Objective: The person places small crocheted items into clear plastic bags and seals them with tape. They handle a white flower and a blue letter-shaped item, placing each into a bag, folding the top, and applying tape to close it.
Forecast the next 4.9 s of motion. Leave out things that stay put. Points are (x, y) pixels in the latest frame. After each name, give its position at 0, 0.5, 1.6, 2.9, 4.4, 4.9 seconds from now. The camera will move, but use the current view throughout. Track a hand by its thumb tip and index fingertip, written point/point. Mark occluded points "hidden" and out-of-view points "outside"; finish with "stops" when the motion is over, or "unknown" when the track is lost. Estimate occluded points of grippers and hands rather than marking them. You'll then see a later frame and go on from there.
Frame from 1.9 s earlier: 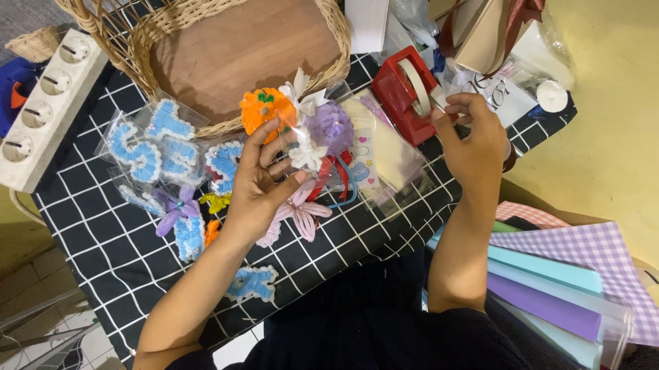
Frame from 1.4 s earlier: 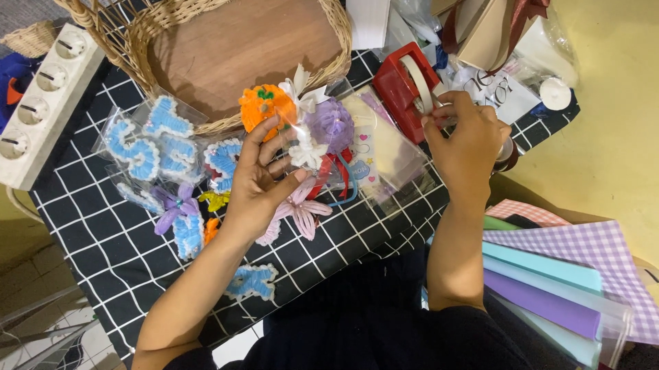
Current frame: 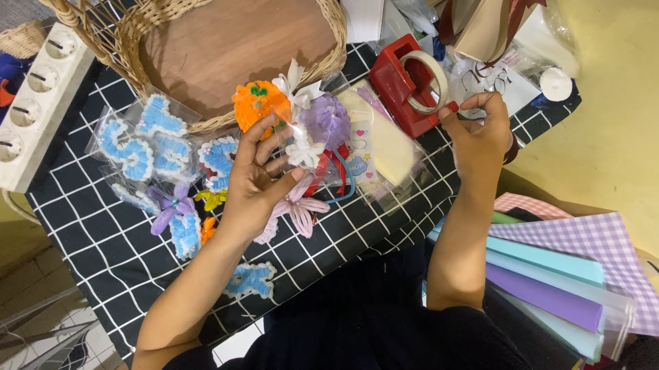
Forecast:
right hand: (444, 110)/(462, 104) (442, 123)/(464, 113) (443, 114)/(459, 111) (426, 144)/(427, 138) (324, 170)/(316, 152) (342, 171)/(326, 144)

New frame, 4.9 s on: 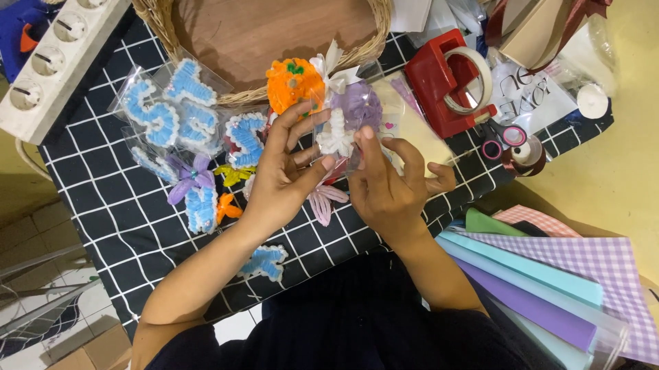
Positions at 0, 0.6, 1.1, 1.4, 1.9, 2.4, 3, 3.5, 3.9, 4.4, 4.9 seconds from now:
white fuzzy craft piece in clear bag: (336, 136) (336, 137) (335, 136) (338, 133) (358, 140) (352, 127) (194, 84) (156, 98) (152, 97) (150, 102) (150, 102)
left hand: (331, 158)/(313, 104) (332, 160)/(315, 105) (331, 160)/(313, 104) (331, 160)/(314, 105) (309, 131)/(315, 103) (323, 145)/(322, 113) (175, 107)/(150, 86) (146, 127)/(130, 117) (143, 125)/(121, 111) (105, 131)/(103, 118) (96, 133)/(100, 123)
right hand: (377, 161)/(369, 130) (364, 169)/(347, 142) (355, 175)/(356, 134) (335, 191)/(349, 149) (351, 148)/(366, 130) (370, 135)/(367, 118) (458, 145)/(448, 117) (503, 152)/(503, 139) (458, 163)/(470, 150) (444, 163)/(465, 149) (452, 160)/(467, 146)

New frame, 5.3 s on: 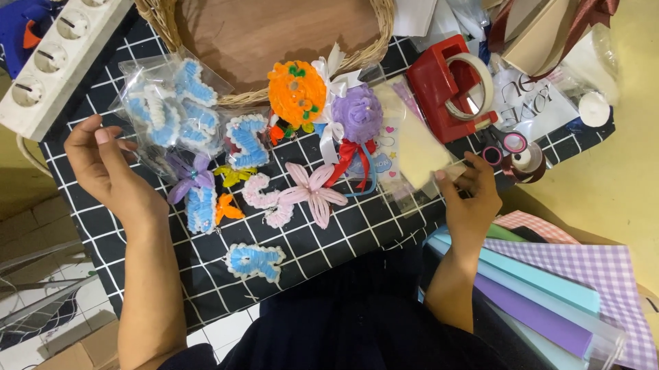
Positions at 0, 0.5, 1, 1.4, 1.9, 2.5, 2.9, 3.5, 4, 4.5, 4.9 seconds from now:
blue and white fuzzy letter R: (255, 261) (255, 261) (255, 261) (255, 261) (255, 261) (250, 262) (255, 266) (362, 174) (376, 166) (376, 156) (363, 176)
small clear plastic bag: (420, 175) (456, 188) (488, 196) (354, 203) (266, 199) (106, 145) (116, 142) (260, 235) (300, 214) (296, 217) (306, 215)
left hand: (99, 135)/(98, 125) (102, 142)/(90, 132) (145, 161)/(145, 156) (297, 222)/(282, 162) (231, 170)/(232, 159) (140, 160)/(141, 154) (144, 159)/(150, 155) (272, 200)/(273, 195) (303, 198)/(310, 182) (306, 193)/(305, 171) (300, 187)/(310, 183)
right hand: (439, 171)/(466, 154) (496, 204)/(498, 189) (543, 207)/(556, 205) (391, 188)/(402, 185) (303, 229)/(307, 221) (252, 292)/(249, 267) (263, 269)/(250, 261) (360, 178)/(382, 150) (387, 154)/(407, 143) (375, 160)/(403, 145) (380, 170)/(378, 180)

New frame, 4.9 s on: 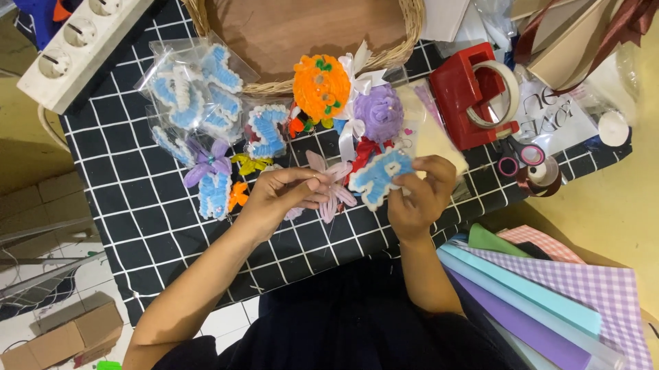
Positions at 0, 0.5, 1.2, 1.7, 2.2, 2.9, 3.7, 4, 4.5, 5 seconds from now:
blue and white fuzzy letter R: (381, 175) (387, 163) (387, 134) (351, 153) (351, 167) (362, 153) (349, 154) (345, 152) (337, 160) (330, 167)
small clear plastic bag: (321, 209) (321, 209) (319, 212) (314, 214) (325, 197) (342, 172) (343, 161) (343, 157) (340, 160) (337, 161)
left hand: (319, 180)/(328, 177) (319, 183)/(325, 176) (322, 190)/(321, 182) (322, 195)/(322, 184) (319, 192)/(320, 183) (328, 175)/(330, 167) stops
right hand: (399, 170)/(396, 181) (403, 165)/(401, 168) (399, 140)/(418, 120) (362, 158)/(379, 134) (358, 169)/(362, 142) (366, 152)/(360, 124) (354, 159)/(348, 123) (374, 143)/(370, 114) (364, 148)/(361, 126) (351, 156)/(347, 140)

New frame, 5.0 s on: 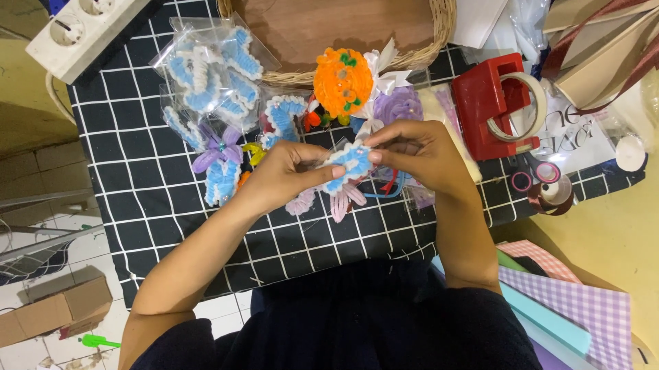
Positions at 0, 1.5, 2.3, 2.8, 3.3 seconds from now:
blue and white fuzzy letter R: (347, 165) (336, 183) (341, 144) (333, 150) (349, 163)
small clear plastic bag: (353, 159) (345, 166) (362, 141) (370, 144) (369, 139)
left hand: (345, 173)/(348, 162) (340, 156)/(349, 137) (331, 151)/(335, 120) (330, 152)/(336, 120) (338, 162)/(340, 130)
right hand: (367, 156)/(365, 139) (371, 159)/(352, 153) (388, 150)/(377, 131) (387, 161)/(373, 136) (403, 123)/(422, 84)

